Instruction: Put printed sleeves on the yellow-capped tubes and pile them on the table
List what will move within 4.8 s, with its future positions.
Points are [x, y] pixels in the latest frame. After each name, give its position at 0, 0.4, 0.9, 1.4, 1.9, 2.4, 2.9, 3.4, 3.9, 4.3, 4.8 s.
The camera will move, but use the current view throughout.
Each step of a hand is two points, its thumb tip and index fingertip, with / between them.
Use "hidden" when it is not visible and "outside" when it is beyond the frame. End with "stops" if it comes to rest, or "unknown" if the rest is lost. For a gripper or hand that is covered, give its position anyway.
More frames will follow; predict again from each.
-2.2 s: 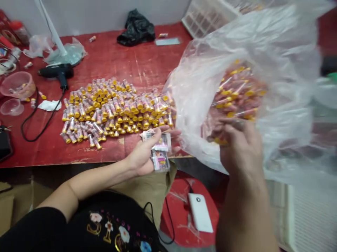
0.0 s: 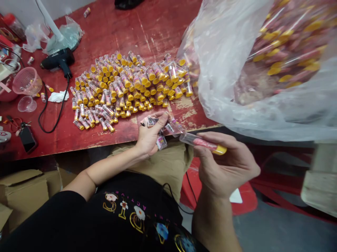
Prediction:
bunch of printed sleeves: [155, 130] [156, 130] [161, 133] [161, 126] [157, 117] [140, 126] [149, 125] [143, 124] [144, 124] [152, 127] [152, 127]
yellow-capped tube: [203, 143] [191, 138] [181, 131] [178, 121] [173, 108] hidden hidden hidden hidden hidden hidden
yellow-capped tube: hidden hidden hidden hidden hidden hidden hidden [179, 127] [184, 135] [176, 130] [173, 125]
left hand: [171, 111]/[165, 114] [177, 115]/[169, 120] [189, 127]/[175, 117] [186, 119]/[175, 107] [176, 102]/[170, 98] [148, 114]/[145, 109] [164, 109]/[155, 111] [160, 112]/[149, 111] [160, 111]/[152, 108] [174, 120]/[162, 113] [179, 127]/[166, 125]
right hand: [193, 142]/[204, 137] [190, 144]/[196, 130] [186, 142]/[193, 131] [183, 129]/[189, 124] [180, 112]/[185, 108] [236, 48]/[229, 53] [231, 80]/[234, 84] [166, 118]/[166, 122] [173, 138]/[181, 128] [177, 138]/[183, 117] [176, 141]/[184, 122]

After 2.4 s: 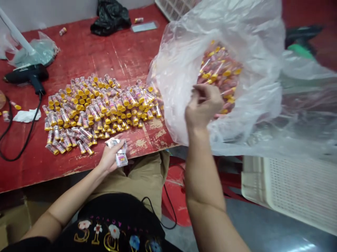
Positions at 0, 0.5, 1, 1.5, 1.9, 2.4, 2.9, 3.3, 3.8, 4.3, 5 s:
bunch of printed sleeves: [118, 151] [126, 152] [121, 152] [121, 155] [128, 159] [128, 159] [128, 166] [114, 157] [104, 160] [113, 158] [109, 159]
yellow-capped tube: hidden hidden [152, 154] [155, 167] [149, 163] [145, 158] [142, 160] [122, 137] hidden hidden hidden
left hand: [125, 140]/[123, 133] [138, 138]/[131, 137] [135, 144]/[125, 138] [133, 146]/[128, 137] [146, 157]/[136, 142] [150, 164]/[140, 154] [152, 178]/[143, 141] [124, 149]/[119, 131] [112, 151]/[106, 142] [125, 151]/[116, 138] [118, 150]/[112, 138]
right hand: [185, 90]/[180, 92] [185, 114]/[187, 118] [141, 146]/[141, 147] [147, 169]/[152, 161] [151, 169]/[153, 152] [150, 172]/[154, 158] [148, 167]/[150, 165] [131, 140]/[129, 135] [188, 96]/[183, 96] unknown

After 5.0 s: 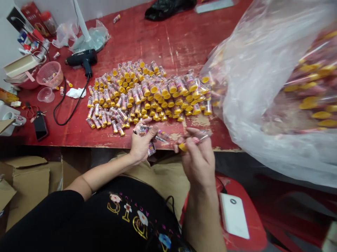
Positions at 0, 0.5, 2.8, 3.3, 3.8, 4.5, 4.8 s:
bunch of printed sleeves: [145, 136] [148, 136] [141, 140] [167, 134] [170, 133] [146, 144] [140, 147]
yellow-capped tube: [193, 141] [181, 150] hidden hidden hidden hidden hidden
yellow-capped tube: hidden hidden hidden hidden [200, 168] [165, 173] [154, 175]
left hand: [162, 126]/[151, 118] [168, 127]/[160, 117] [153, 133]/[149, 127] [188, 121]/[177, 120] [194, 124]/[179, 122] [160, 138]/[152, 136] [155, 143]/[147, 138]
right hand: [182, 139]/[182, 132] [176, 154]/[182, 139] [297, 82]/[312, 77] [300, 85]/[328, 103] [212, 133]/[208, 129] [147, 172]/[150, 172] [149, 167]/[150, 166]

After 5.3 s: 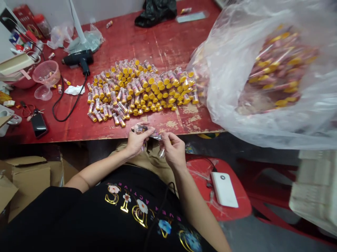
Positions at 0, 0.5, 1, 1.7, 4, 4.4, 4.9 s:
bunch of printed sleeves: [141, 132] [144, 123] [153, 123] [145, 122] [149, 119] [152, 120] [156, 121]
yellow-capped tube: [163, 149] [183, 133] [171, 125] [157, 117] hidden hidden hidden
yellow-capped tube: hidden hidden hidden hidden [182, 121] [176, 126] [172, 118]
left hand: [157, 127]/[149, 124] [159, 118]/[152, 116] [168, 114]/[159, 110] [163, 117]/[154, 112] [163, 105]/[151, 105] [167, 107]/[159, 109] [176, 112]/[165, 114]
right hand: [164, 131]/[160, 140] [182, 133]/[191, 127] [171, 138]/[179, 119] [164, 124]/[165, 119] [176, 122]/[174, 113] [170, 130]/[174, 118] [169, 133]/[183, 110]

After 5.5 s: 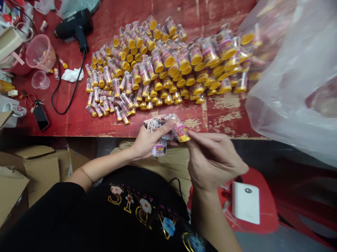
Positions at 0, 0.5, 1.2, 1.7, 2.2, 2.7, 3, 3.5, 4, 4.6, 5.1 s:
bunch of printed sleeves: [156, 134] [132, 129] [110, 121] [157, 124] [190, 116] [162, 121] [161, 123] [167, 125] [168, 122] [167, 128] [167, 130]
yellow-capped tube: [177, 128] [143, 120] hidden hidden hidden hidden hidden hidden hidden hidden hidden
yellow-capped tube: hidden hidden hidden hidden outside [213, 127] [206, 132] [199, 121] [197, 121] [199, 117] [195, 117]
left hand: [178, 121]/[174, 121] [139, 111]/[139, 107] [109, 109]/[107, 104] [177, 110]/[161, 106] [226, 111]/[193, 97] [187, 106]/[165, 95] [190, 109]/[170, 94] [200, 115]/[180, 95] [203, 103]/[183, 90] [201, 112]/[185, 95] [205, 120]/[183, 97]
right hand: [184, 136]/[189, 131] [149, 123]/[148, 118] [122, 98]/[121, 93] unknown

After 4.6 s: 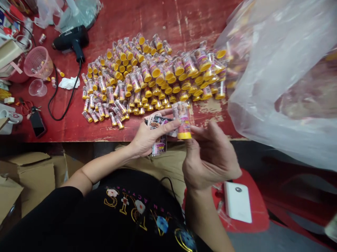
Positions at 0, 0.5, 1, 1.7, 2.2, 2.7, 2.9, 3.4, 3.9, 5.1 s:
bunch of printed sleeves: [157, 132] [157, 134] [146, 120] [142, 125] [166, 127] [181, 129] [179, 127] [163, 131] [162, 131] [166, 135]
yellow-capped tube: [183, 122] [180, 122] [160, 103] hidden hidden hidden hidden hidden hidden hidden
yellow-capped tube: hidden hidden hidden hidden hidden hidden hidden [212, 139] [206, 147] [183, 129]
left hand: [183, 118]/[171, 103] [185, 124]/[169, 104] [161, 102]/[152, 94] [153, 113]/[144, 109] [189, 114]/[170, 110] [215, 118]/[187, 111] [211, 118]/[186, 109] [187, 119]/[165, 106] [187, 118]/[172, 106] [194, 127]/[178, 112]
right hand: [185, 140]/[210, 124] [183, 134]/[197, 127] [167, 110]/[174, 101] [336, 46]/[327, 48] outside unknown

